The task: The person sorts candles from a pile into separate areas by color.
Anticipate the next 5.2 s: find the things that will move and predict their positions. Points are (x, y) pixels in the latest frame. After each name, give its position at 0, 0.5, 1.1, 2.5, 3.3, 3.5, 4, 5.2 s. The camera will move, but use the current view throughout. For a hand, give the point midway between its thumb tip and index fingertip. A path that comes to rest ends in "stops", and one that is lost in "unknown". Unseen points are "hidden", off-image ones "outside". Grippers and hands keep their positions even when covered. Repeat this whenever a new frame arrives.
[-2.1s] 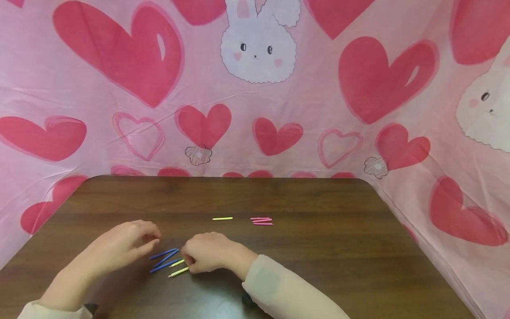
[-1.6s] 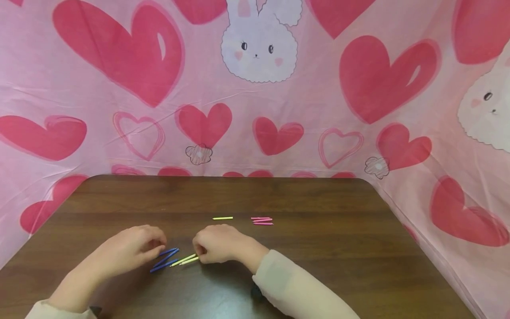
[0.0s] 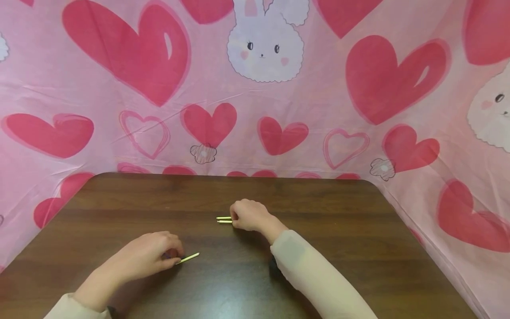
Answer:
yellow candle: (189, 258) (189, 257) (189, 257) (191, 257) (175, 254) (169, 250) (168, 235) (210, 218)
left hand: (178, 263) (180, 264) (179, 265) (178, 263) (161, 261) (154, 259) (155, 243) (198, 222)
right hand: (234, 226) (233, 224) (231, 231) (208, 268) (196, 265) (194, 265) (189, 269) (186, 279)

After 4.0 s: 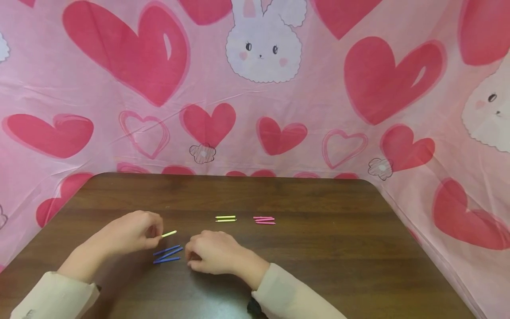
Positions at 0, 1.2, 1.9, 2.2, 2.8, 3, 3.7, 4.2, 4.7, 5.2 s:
yellow candle: (168, 234) (209, 217) (225, 218) stops
left hand: (154, 242) (198, 221) (216, 221) (219, 220) (201, 215) (192, 216) (158, 228) (152, 246) (155, 256) (159, 260)
right hand: (188, 267) (186, 277) (187, 278) (187, 278) (191, 273) (190, 270) (181, 263) (175, 265) (178, 263) (183, 262)

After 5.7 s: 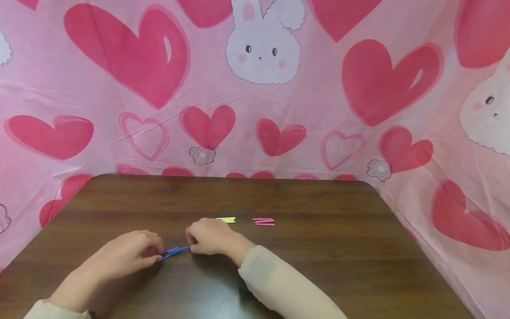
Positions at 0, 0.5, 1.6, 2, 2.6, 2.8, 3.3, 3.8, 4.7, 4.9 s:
blue candle: (180, 251) (187, 230) (190, 220) stops
blue candle: (170, 255) (171, 253) (172, 253) (171, 254) (172, 254) (172, 254) (172, 253) (170, 257) (156, 247) (161, 241)
left hand: (159, 262) (159, 261) (161, 263) (159, 264) (158, 265) (158, 266) (157, 266) (150, 266) (139, 256) (143, 250)
right hand: (192, 250) (200, 233) (200, 223) (201, 222) (193, 237) (193, 244) (188, 257) (184, 261) (186, 266) (185, 268)

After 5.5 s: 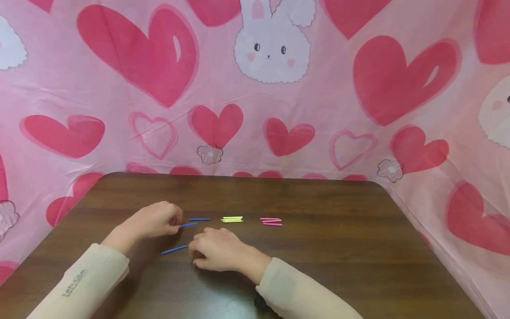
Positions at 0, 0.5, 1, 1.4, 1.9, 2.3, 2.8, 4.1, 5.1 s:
blue candle: (188, 225) (196, 220) stops
blue candle: (174, 250) (174, 250) (174, 250) (174, 250) (174, 250) (174, 250) (174, 250) (175, 251) (186, 242)
left hand: (174, 230) (182, 224) (186, 224) (186, 220) (178, 223) (164, 233) (158, 241) (164, 256) (158, 248)
right hand: (193, 266) (195, 262) (196, 263) (196, 264) (193, 259) (191, 251) (182, 248) (183, 252) (198, 245)

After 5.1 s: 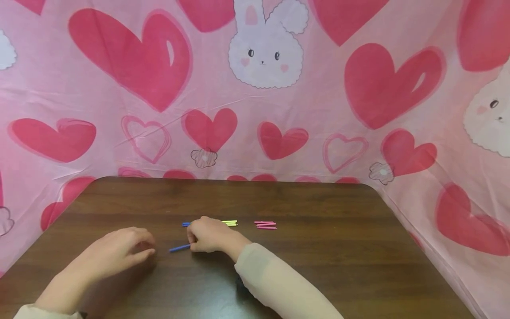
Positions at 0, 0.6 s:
blue candle: (180, 248) (189, 233)
left hand: (151, 253) (144, 241)
right hand: (192, 250) (200, 236)

